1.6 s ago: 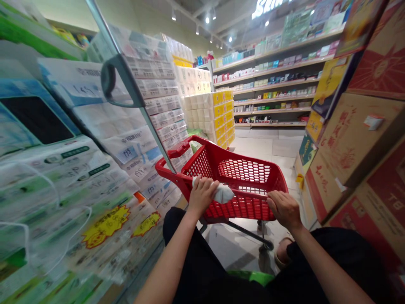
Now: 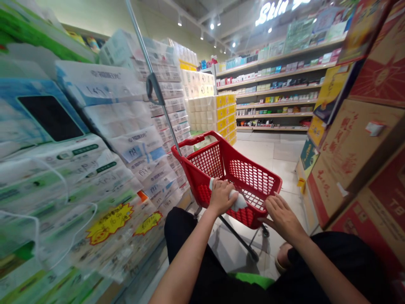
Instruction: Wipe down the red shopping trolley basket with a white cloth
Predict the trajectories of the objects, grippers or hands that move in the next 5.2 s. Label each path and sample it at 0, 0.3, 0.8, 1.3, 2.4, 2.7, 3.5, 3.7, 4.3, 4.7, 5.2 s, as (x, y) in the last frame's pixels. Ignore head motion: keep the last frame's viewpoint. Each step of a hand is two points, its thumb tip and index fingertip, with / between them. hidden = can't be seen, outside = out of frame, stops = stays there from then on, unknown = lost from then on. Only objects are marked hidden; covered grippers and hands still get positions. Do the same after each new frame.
white cloth: (235, 199) (255, 215) (227, 217) (237, 210) (240, 212) (240, 214) (255, 211) (251, 210) (260, 209) (250, 212) (224, 221)
left hand: (237, 193)/(235, 191) (255, 210)/(250, 204) (231, 213)/(229, 210) (237, 207)/(235, 204) (237, 216)/(235, 206) (232, 207)/(234, 197) (233, 207)/(232, 195) (235, 206)/(233, 201) (231, 205)/(229, 211) (221, 206)/(219, 213) (209, 198)/(206, 206)
right hand: (260, 215)/(263, 207) (257, 212)/(255, 209) (256, 209)/(257, 203) (248, 211)/(249, 208) (243, 224)/(242, 201) (244, 216)/(244, 202) (230, 214)/(229, 213) (247, 215)/(243, 206) (238, 216)/(234, 211) (251, 216)/(250, 210) (227, 219)/(230, 220)

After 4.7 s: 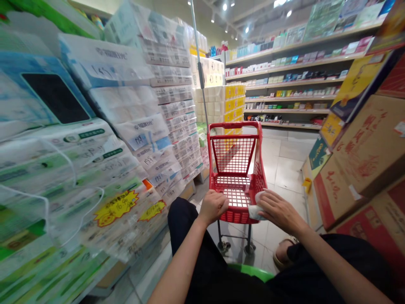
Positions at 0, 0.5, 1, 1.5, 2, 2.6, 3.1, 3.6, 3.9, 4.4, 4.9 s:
red shopping trolley: (237, 175) (237, 176) (240, 179) (242, 177) (244, 179) (246, 180) (248, 180) (248, 180) (249, 179) (255, 175) (254, 172)
white cloth: (257, 209) (230, 215) (247, 214) (240, 212) (257, 206) (247, 215) (266, 197) (258, 198) (247, 216) (263, 208) (274, 207)
left hand: (228, 200)/(225, 207) (215, 191)/(212, 199) (232, 203)/(228, 211) (228, 201)/(227, 208) (234, 207)/(230, 214) (231, 207)/(230, 213) (231, 209)/(228, 217) (231, 208)/(231, 213) (235, 206)/(234, 211) (233, 204)/(229, 198) (239, 202)/(235, 198)
right hand: (259, 213)/(258, 207) (233, 214)/(236, 215) (246, 207)/(246, 206) (242, 207)/(241, 207) (256, 202)/(254, 199) (250, 209)/(249, 210) (268, 192)/(263, 189) (261, 203)/(254, 198) (245, 226)/(244, 219) (261, 214)/(262, 209) (243, 201)/(247, 201)

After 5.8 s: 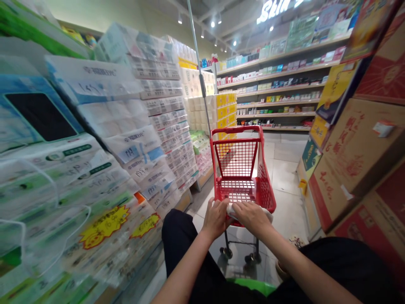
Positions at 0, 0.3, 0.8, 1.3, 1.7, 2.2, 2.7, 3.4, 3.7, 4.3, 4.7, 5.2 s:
red shopping trolley: (240, 179) (240, 178) (243, 179) (241, 180) (240, 179) (242, 177) (246, 181) (239, 181) (236, 181) (236, 183) (235, 182) (232, 182)
white cloth: (235, 212) (257, 215) (240, 215) (247, 218) (253, 223) (242, 219) (254, 236) (254, 233) (258, 239) (224, 202) (255, 237) (225, 218)
left hand: (234, 216)/(231, 203) (235, 217)/(232, 204) (237, 220)/(237, 205) (257, 225)/(257, 212) (255, 224)/(248, 216) (244, 215)/(239, 212) (253, 233)/(252, 224) (260, 232)/(250, 218) (258, 235)/(255, 225) (223, 188)/(224, 191) (258, 228)/(253, 227) (223, 204)/(225, 205)
right hand: (234, 212)/(238, 212) (258, 215)/(262, 214) (238, 216)/(239, 213) (264, 213)/(259, 213) (270, 215)/(263, 216) (253, 210)/(254, 213) (273, 222)/(266, 224) (268, 213)/(266, 218) (272, 215)/(269, 219) (269, 217)/(265, 219) (264, 215)/(261, 220) (253, 220)/(253, 225)

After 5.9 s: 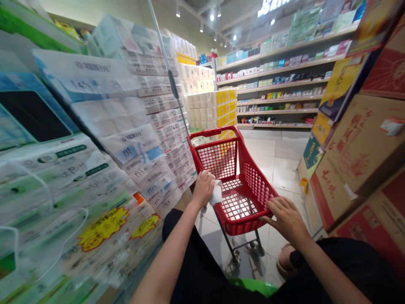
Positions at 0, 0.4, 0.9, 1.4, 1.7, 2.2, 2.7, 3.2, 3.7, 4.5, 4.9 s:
white cloth: (215, 193) (233, 232) (225, 219) (248, 217) (233, 220) (240, 221) (246, 221) (228, 225) (233, 222) (240, 218) (243, 232)
left hand: (213, 181)/(216, 181) (227, 214)/(229, 216) (221, 205)/(221, 209) (247, 214)/(247, 207) (220, 203)/(225, 200) (218, 208)/(219, 193) (222, 206)/(225, 201) (221, 208)/(224, 201) (224, 210)/(223, 217) (225, 205)/(227, 208) (224, 216)/(226, 222)
right hand: (263, 214)/(267, 209) (258, 216)/(264, 213) (246, 220)/(247, 211) (251, 227)/(246, 204) (241, 216)/(239, 198) (221, 214)/(220, 213) (246, 222)/(247, 221) (229, 219)/(229, 219) unknown

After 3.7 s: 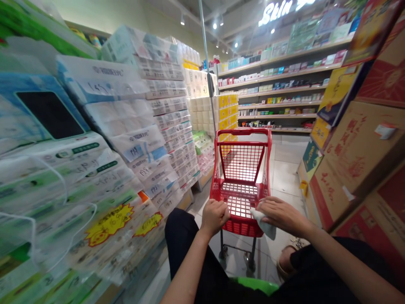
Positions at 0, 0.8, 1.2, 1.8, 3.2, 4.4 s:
red shopping trolley: (242, 182) (238, 181) (238, 184) (239, 185) (252, 187) (241, 184)
white cloth: (235, 220) (243, 215) (246, 228) (242, 219) (226, 233) (256, 218)
left hand: (227, 208)/(226, 215) (228, 203)/(230, 206) (227, 213)/(229, 219) (218, 211)/(220, 218) (215, 210)/(220, 217) (228, 216)/(225, 206)

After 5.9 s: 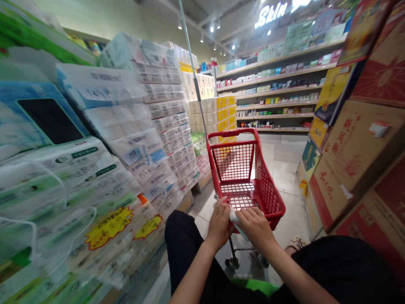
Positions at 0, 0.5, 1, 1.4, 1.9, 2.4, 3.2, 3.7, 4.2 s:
white cloth: (236, 220) (269, 216) (239, 220) (238, 226) (257, 219) (235, 224) (249, 232) (220, 197) (264, 236)
left hand: (234, 222)/(235, 212) (238, 222)/(234, 216) (234, 216)/(235, 209) (228, 209)/(225, 195) (258, 222)/(254, 217) (237, 228)/(235, 220) (246, 235)/(248, 224) (218, 188)/(221, 185) (265, 243)/(260, 226)
right hand: (237, 219)/(240, 219) (275, 219)/(267, 209) (250, 227)/(242, 211) (258, 224)/(254, 214) (262, 221)/(260, 217) (263, 224)/(265, 221) (262, 224)/(258, 225) (263, 223)/(261, 225) (272, 218)/(268, 221)

